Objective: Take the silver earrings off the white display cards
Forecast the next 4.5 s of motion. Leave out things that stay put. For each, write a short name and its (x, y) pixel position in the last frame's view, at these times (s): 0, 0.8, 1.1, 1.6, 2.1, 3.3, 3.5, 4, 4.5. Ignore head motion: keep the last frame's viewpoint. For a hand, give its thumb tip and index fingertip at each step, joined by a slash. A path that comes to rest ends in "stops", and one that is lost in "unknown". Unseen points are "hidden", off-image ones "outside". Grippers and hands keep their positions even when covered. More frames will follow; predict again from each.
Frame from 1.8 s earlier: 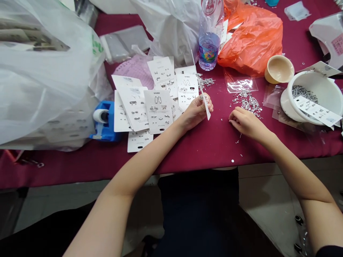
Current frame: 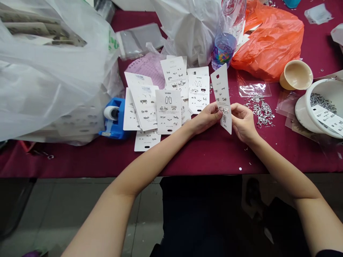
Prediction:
white earring display card: (222, 99) (218, 84) (212, 86) (211, 87) (210, 90) (216, 89) stops
left hand: (228, 112)/(217, 114) (227, 100)/(219, 102) (229, 103)/(216, 104) (229, 105)/(215, 104) (225, 105)/(213, 106) (224, 109)/(219, 109) (225, 110)/(219, 110) (225, 112)/(219, 111) (224, 106)/(218, 109)
right hand: (222, 114)/(226, 113) (243, 98)/(242, 99) (260, 88)/(259, 90) (276, 81)/(273, 83) (254, 108)/(254, 110) (219, 113)/(226, 109) (220, 113)/(227, 109) (221, 111)/(225, 110) (222, 108)/(224, 109)

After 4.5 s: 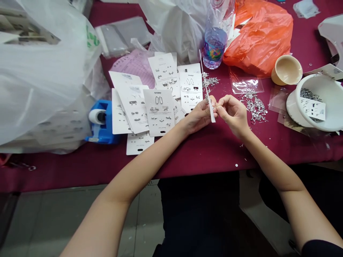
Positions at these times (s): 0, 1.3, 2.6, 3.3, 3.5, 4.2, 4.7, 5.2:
white earring display card: (208, 89) (210, 92) (214, 94) (283, 57) (279, 58) (265, 66) (244, 74) (242, 76)
left hand: (217, 104)/(212, 107) (222, 114)/(214, 111) (221, 111)/(213, 110) (209, 77)/(206, 76) (209, 85)/(211, 83) (221, 80)/(216, 80) (234, 96)/(220, 97) (233, 104)/(224, 102)
right hand: (215, 107)/(218, 108) (220, 110)/(219, 115) (220, 113)/(219, 115) (263, 83)/(266, 65) (258, 85)/(265, 64) (250, 90)/(254, 69) (234, 98)/(237, 81) (226, 100)/(231, 85)

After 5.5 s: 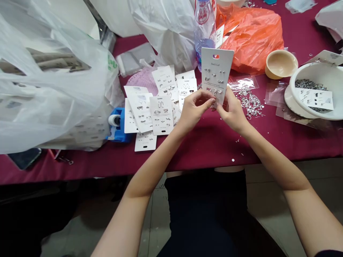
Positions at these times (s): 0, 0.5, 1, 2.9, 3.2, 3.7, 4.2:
white earring display card: (216, 76) (215, 78) (213, 76) (244, 68) (237, 87) (232, 92) (221, 99)
left hand: (219, 98)/(214, 100) (219, 99)/(215, 101) (216, 100)/(213, 104) (233, 99)/(231, 95) (218, 105)/(214, 106) (216, 113)/(210, 111) (214, 115)/(213, 116)
right hand: (209, 104)/(211, 92) (210, 106)/(210, 93) (211, 105)/(206, 90) (241, 83)/(234, 69) (224, 104)/(220, 95) (221, 111)/(220, 111) (209, 118)/(217, 107)

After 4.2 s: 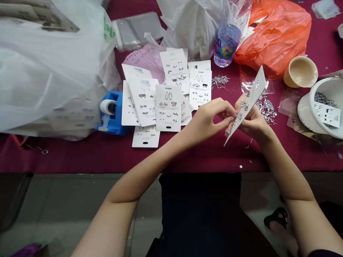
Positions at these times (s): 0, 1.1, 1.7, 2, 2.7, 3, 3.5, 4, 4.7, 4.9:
white earring display card: (248, 104) (268, 112) (272, 113) (269, 113) (261, 114) (265, 112) (257, 109) (256, 110) (261, 110) (260, 110)
left hand: (235, 120)/(234, 121) (235, 120)/(230, 116) (239, 122)/(231, 119) (239, 124)/(233, 119) (238, 120)/(235, 121) (240, 118)/(234, 120) (240, 117)/(233, 118) (242, 119)/(232, 119) stops
right hand: (233, 124)/(238, 111) (257, 117)/(242, 121) (258, 118)/(242, 122) (254, 120)/(240, 121) (254, 123)/(242, 119) (249, 120)/(242, 119) (235, 120)/(241, 116) (234, 123)/(240, 120) stops

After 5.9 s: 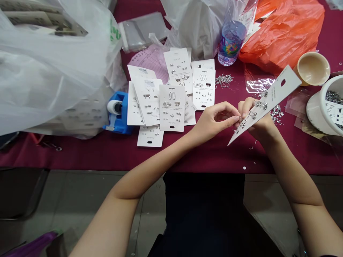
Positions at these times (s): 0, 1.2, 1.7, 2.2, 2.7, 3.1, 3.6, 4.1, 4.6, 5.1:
white earring display card: (265, 104) (256, 109) (331, 59) outside outside (311, 82) (270, 98) (267, 98) (270, 111) (266, 111)
left hand: (247, 122)/(237, 119) (247, 126)/(236, 123) (244, 108)/(242, 107) (259, 108)/(259, 111) (256, 108)/(257, 111) (241, 108)/(236, 106) (251, 122)/(238, 115) (243, 124)/(235, 120) (246, 123)/(232, 117) (245, 127)/(238, 120)
right hand: (240, 123)/(245, 116) (243, 126)/(244, 117) (289, 97)/(277, 92) (328, 80)/(313, 69) (309, 90)/(302, 87) (268, 113)/(261, 109) (256, 117)/(248, 121) (237, 128)/(246, 122) (250, 123)/(251, 127) (251, 124)/(250, 127)

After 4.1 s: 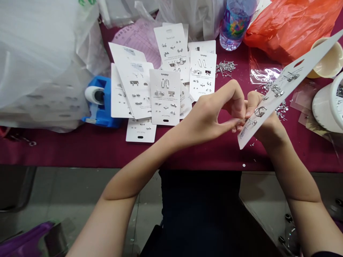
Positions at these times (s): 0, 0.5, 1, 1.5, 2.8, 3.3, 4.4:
white earring display card: (281, 89) (284, 104) (274, 103) (268, 108) (245, 80) hidden outside
left hand: (250, 120)/(240, 115) (254, 119)/(236, 111) (252, 123)/(243, 115) (245, 124)/(236, 119) (228, 94)/(229, 98) (223, 80)/(218, 80) (158, 76)/(159, 76)
right hand: (242, 124)/(252, 117) (261, 119)/(258, 124) (262, 121)/(257, 124) (250, 127)/(253, 125) (234, 112)/(235, 100) (246, 98)/(244, 96) outside

